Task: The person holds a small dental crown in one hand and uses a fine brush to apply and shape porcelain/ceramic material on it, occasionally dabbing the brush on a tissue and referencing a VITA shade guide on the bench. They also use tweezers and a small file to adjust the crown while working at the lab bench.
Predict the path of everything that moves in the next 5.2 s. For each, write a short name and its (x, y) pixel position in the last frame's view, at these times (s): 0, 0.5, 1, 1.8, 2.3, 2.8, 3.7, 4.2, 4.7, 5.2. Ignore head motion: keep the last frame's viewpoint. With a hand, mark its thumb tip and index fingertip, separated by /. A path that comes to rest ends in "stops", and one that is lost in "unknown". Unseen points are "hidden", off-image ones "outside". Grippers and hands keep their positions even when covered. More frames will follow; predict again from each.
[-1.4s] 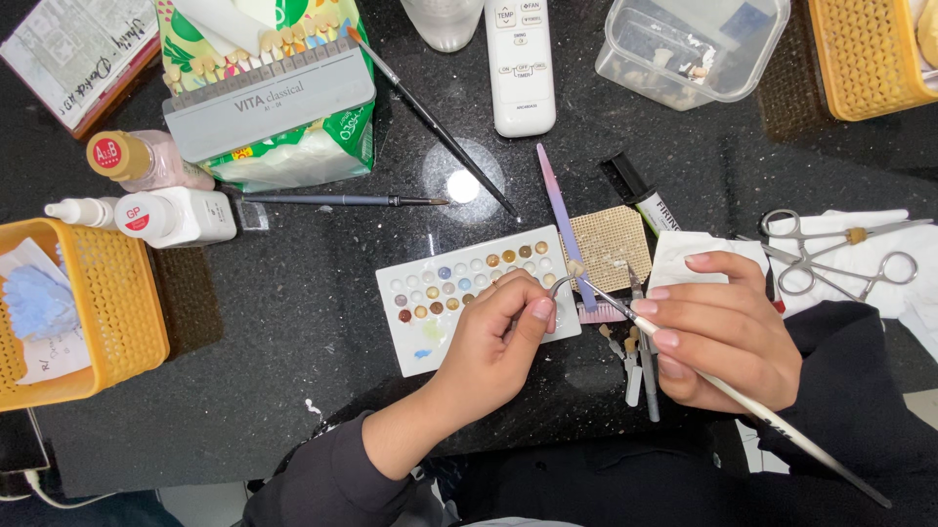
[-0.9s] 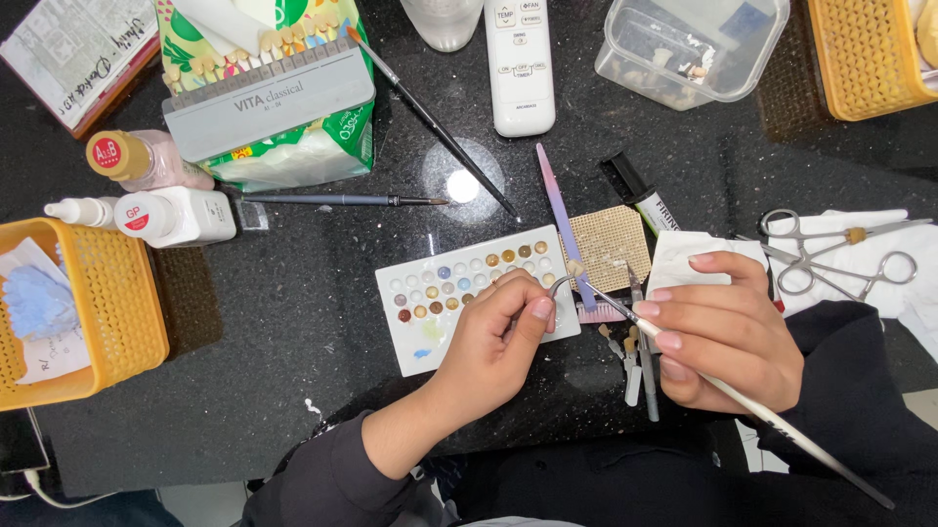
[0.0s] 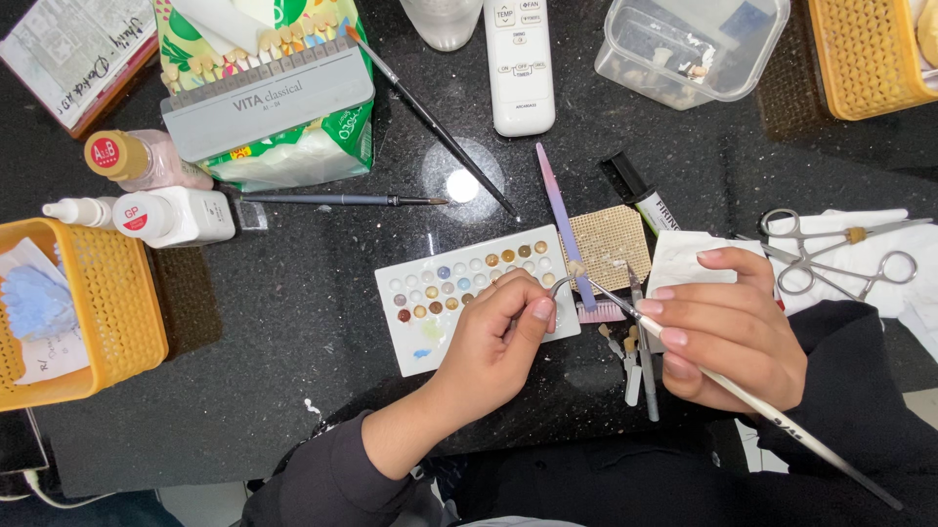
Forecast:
white-handled fine brush: (742, 394) (755, 397) (750, 397) (712, 412) (727, 415) (736, 393) (740, 396) (731, 401) (735, 399) (742, 412)
curved metal tweezers: (528, 318) (528, 318) (528, 318) (527, 319) (527, 319) (527, 316) (527, 346) (528, 346) (529, 346) (526, 321)
right hand: (666, 343)/(676, 334) (667, 351)/(678, 330) (665, 355)/(674, 331) (632, 378)/(636, 356) (647, 378)/(654, 357) (655, 345)/(662, 331) (665, 348)/(676, 338) (653, 351)/(665, 342) (657, 348)/(671, 340) (658, 365)/(669, 345)

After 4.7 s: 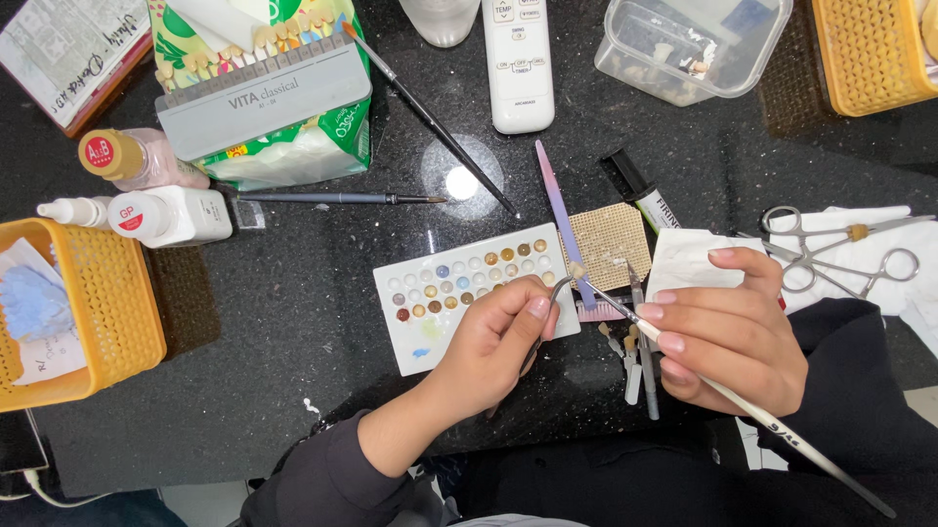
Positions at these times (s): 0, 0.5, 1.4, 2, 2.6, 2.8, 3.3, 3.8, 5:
curved metal tweezers: (529, 344) (526, 320) (525, 321) (525, 348) stops
right hand: (658, 347)/(672, 339) (659, 364)/(671, 343) (660, 373)/(669, 349) (649, 359)/(660, 340) (645, 358)/(656, 341) stops

